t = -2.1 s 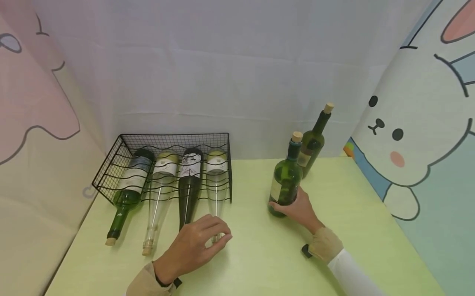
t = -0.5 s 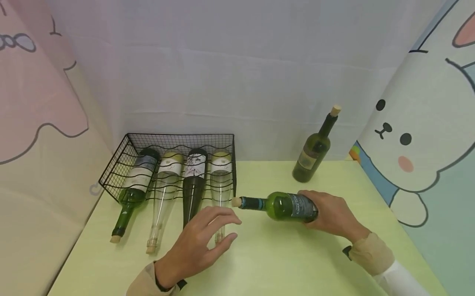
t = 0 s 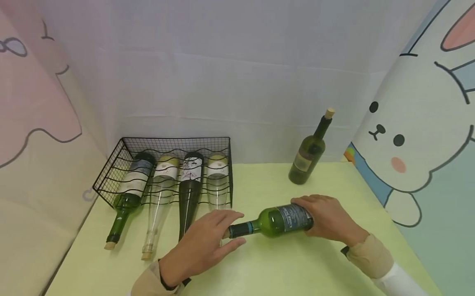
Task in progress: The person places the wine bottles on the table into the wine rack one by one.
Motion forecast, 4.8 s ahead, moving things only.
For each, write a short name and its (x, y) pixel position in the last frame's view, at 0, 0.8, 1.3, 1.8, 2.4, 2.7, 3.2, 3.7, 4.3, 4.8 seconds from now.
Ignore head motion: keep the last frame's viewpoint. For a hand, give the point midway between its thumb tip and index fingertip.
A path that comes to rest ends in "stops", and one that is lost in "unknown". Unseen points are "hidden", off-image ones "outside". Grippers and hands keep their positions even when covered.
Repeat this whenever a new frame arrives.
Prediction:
green wine bottle with blue label: (276, 221) (269, 235) (267, 238) (263, 240) (258, 233) (244, 228) (227, 220) (209, 201) (194, 188) (198, 185)
left hand: (243, 229) (251, 250) (249, 258) (241, 259) (232, 256) (221, 252) (204, 246) (191, 234) (185, 223) (193, 227)
right hand: (298, 217) (294, 227) (293, 231) (290, 233) (289, 214) (303, 186) (285, 184) (254, 182) (233, 174) (230, 175)

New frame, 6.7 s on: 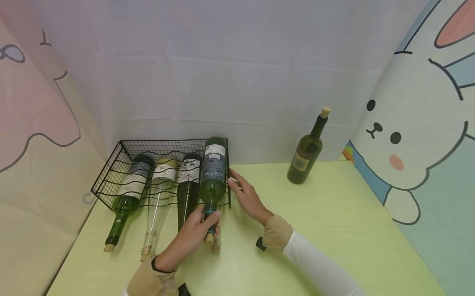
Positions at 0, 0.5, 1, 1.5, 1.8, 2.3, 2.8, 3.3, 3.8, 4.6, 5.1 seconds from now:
dark olive wine bottle with brown label: (308, 150) (308, 150) (308, 150) (308, 150) (308, 150) (308, 150) (308, 150) (308, 150) (308, 151) (321, 182) (318, 197)
left hand: (219, 211) (219, 201) (218, 201) (217, 196) (216, 196) (210, 203) (176, 205) (187, 210) (203, 218) (206, 220) (211, 217)

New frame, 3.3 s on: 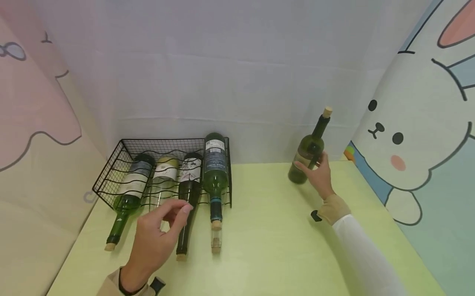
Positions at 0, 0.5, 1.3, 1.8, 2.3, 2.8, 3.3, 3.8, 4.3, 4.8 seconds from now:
dark olive wine bottle with brown label: (310, 150) (309, 151) (323, 182) (320, 197) (297, 188) (280, 197) (271, 203) (265, 205) (253, 199) (241, 195)
left hand: (188, 209) (205, 218) (207, 220) (212, 217) (238, 209) (256, 201) (245, 213) (232, 217) (219, 214) (210, 211)
right hand: (306, 155) (300, 155) (312, 190) (313, 206) (301, 198) (290, 197) (282, 196) (282, 195) (308, 183) (293, 187)

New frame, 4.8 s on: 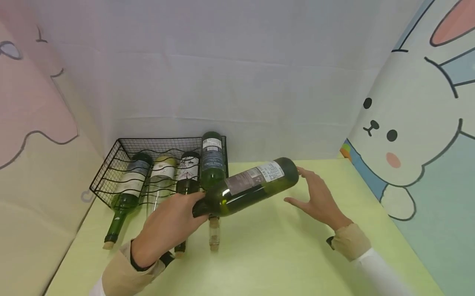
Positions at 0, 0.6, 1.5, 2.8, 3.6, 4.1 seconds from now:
dark olive wine bottle with brown label: (237, 192) (205, 176) (169, 169) (170, 173) (177, 172) (180, 168)
left hand: (207, 209) (177, 198) (150, 197) (159, 205) (167, 205) (170, 197)
right hand: (289, 184) (248, 172) (227, 169) stops

